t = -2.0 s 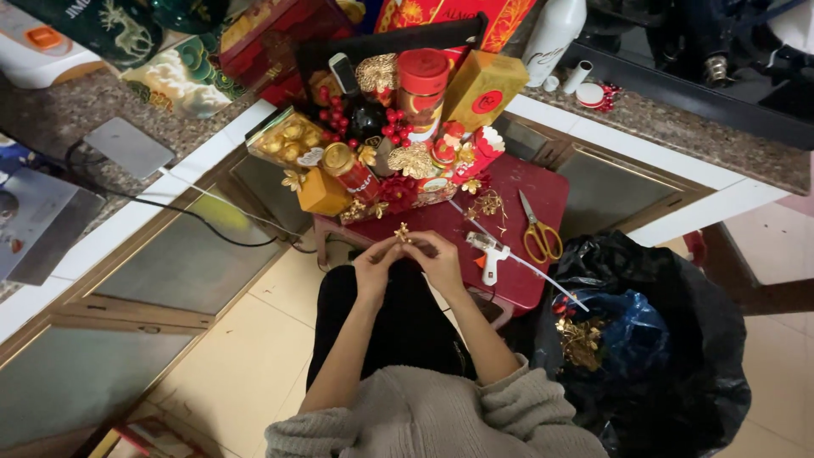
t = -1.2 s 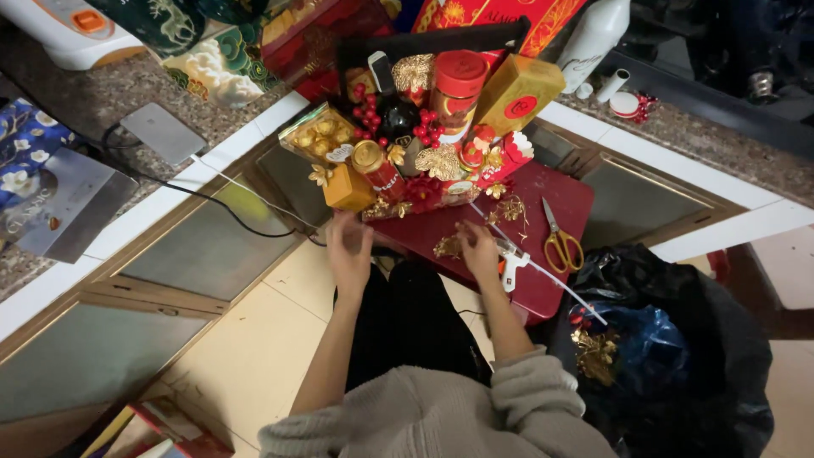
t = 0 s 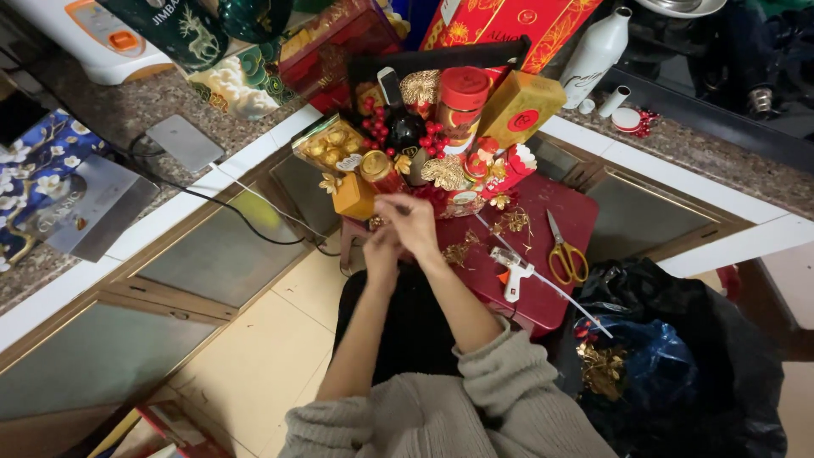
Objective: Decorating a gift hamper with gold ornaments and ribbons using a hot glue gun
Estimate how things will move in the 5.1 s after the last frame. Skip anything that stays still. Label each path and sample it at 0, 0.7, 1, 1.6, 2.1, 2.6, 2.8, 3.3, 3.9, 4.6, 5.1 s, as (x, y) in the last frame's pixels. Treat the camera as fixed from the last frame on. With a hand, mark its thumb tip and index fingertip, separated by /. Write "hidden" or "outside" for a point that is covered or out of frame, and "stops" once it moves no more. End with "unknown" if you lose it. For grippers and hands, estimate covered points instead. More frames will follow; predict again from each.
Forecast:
small gold flower ornament: (472, 238) (472, 238) (472, 238) (472, 238) (472, 238) (472, 238) (470, 231) (448, 268) (358, 244) (363, 216) (380, 194)
left hand: (397, 237)/(399, 226) (406, 235)/(412, 232) (402, 196)/(421, 197) (417, 243)/(428, 246) (427, 282)/(426, 274) (434, 286)/(428, 274) (424, 285)/(418, 276) (446, 287)/(447, 273) (351, 259)/(343, 250) (360, 230)/(350, 225) (378, 202)/(371, 198)
right hand: (373, 204)/(374, 196) (409, 180)/(401, 177) (411, 257)/(406, 253) (403, 283)/(397, 280) (483, 293)/(477, 291) (479, 239)/(472, 226) (473, 240)/(473, 232) (446, 286)/(447, 280) (536, 366)/(538, 368) (558, 324)/(565, 326) (506, 275)/(519, 283)

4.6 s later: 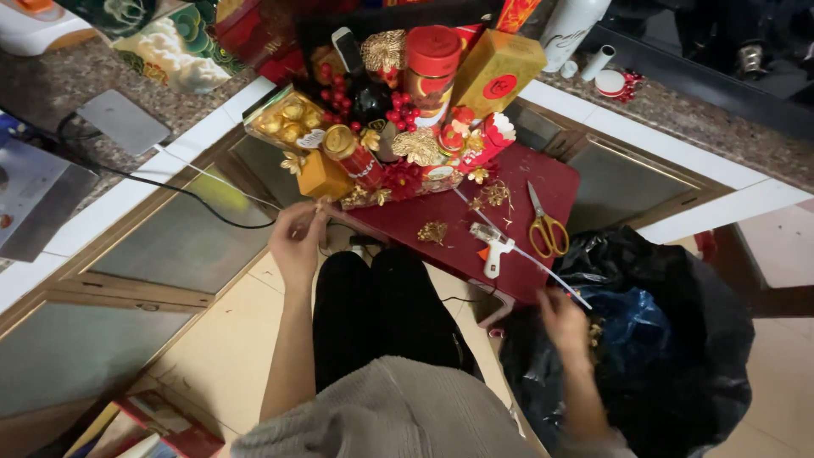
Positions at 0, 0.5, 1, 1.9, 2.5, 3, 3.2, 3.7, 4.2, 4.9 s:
small gold flower ornament: (322, 204) (340, 177) (325, 174) (294, 255) (306, 256) (309, 256) (308, 253) (312, 253) (330, 196) (346, 189)
white hot glue gun: (495, 243) (495, 238) (511, 232) (367, 203) (371, 205) (365, 209) (369, 211) (363, 207) (431, 229) (485, 242)
left hand: (327, 214)/(315, 209) (345, 181)/(337, 178) (338, 182)/(329, 179) (304, 253)/(296, 252) (316, 254)/(308, 253) (318, 254)/(310, 253) (316, 253)/(309, 252) (320, 253)/(313, 252) (339, 192)/(332, 191) (343, 180)/(334, 183)
right hand: (540, 295)/(547, 297) (487, 249)/(501, 256) (509, 242)/(506, 250) (365, 216)/(371, 220) (369, 217)/(375, 231) (362, 215)/(374, 214) (366, 218)/(378, 220) (361, 214)/(372, 215) (426, 241)/(418, 260) (477, 253)/(461, 271)

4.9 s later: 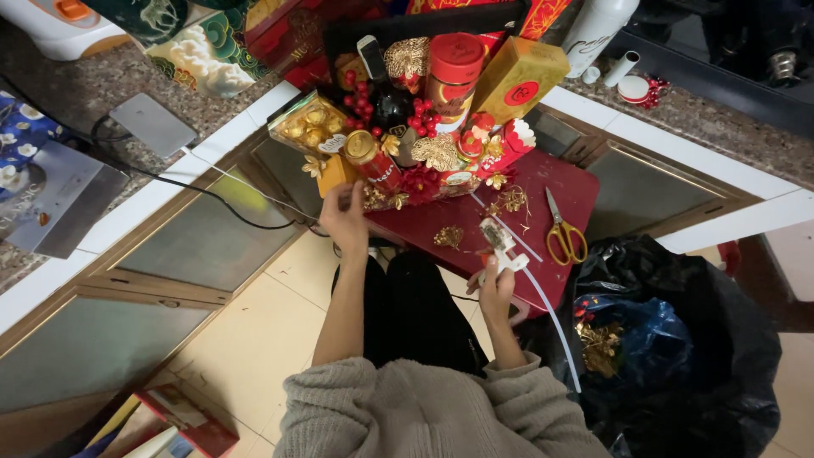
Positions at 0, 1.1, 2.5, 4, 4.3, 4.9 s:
white hot glue gun: (504, 248) (526, 249) (526, 253) (523, 250) (522, 250) (513, 254)
left hand: (362, 184)/(353, 187) (368, 190)/(364, 186) (363, 188)/(361, 184) (360, 179)/(347, 176) (359, 192)/(349, 185) (367, 209)/(365, 193)
right hand: (494, 259)/(478, 276) (516, 259)/(501, 276) (517, 263)/(508, 275) (515, 258)/(507, 272) (514, 259)/(506, 272) (503, 252)/(505, 261)

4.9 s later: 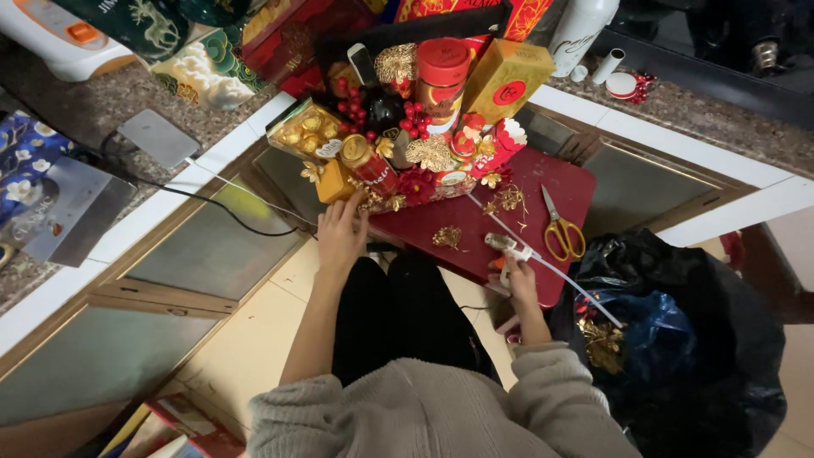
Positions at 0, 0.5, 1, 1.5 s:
left hand: (365, 210)/(362, 194) (387, 191)/(396, 191) (452, 294)/(456, 299) (393, 250)/(400, 256)
right hand: (501, 250)/(504, 259) (499, 259)/(509, 250) (412, 191)/(392, 197) (439, 294)/(422, 300)

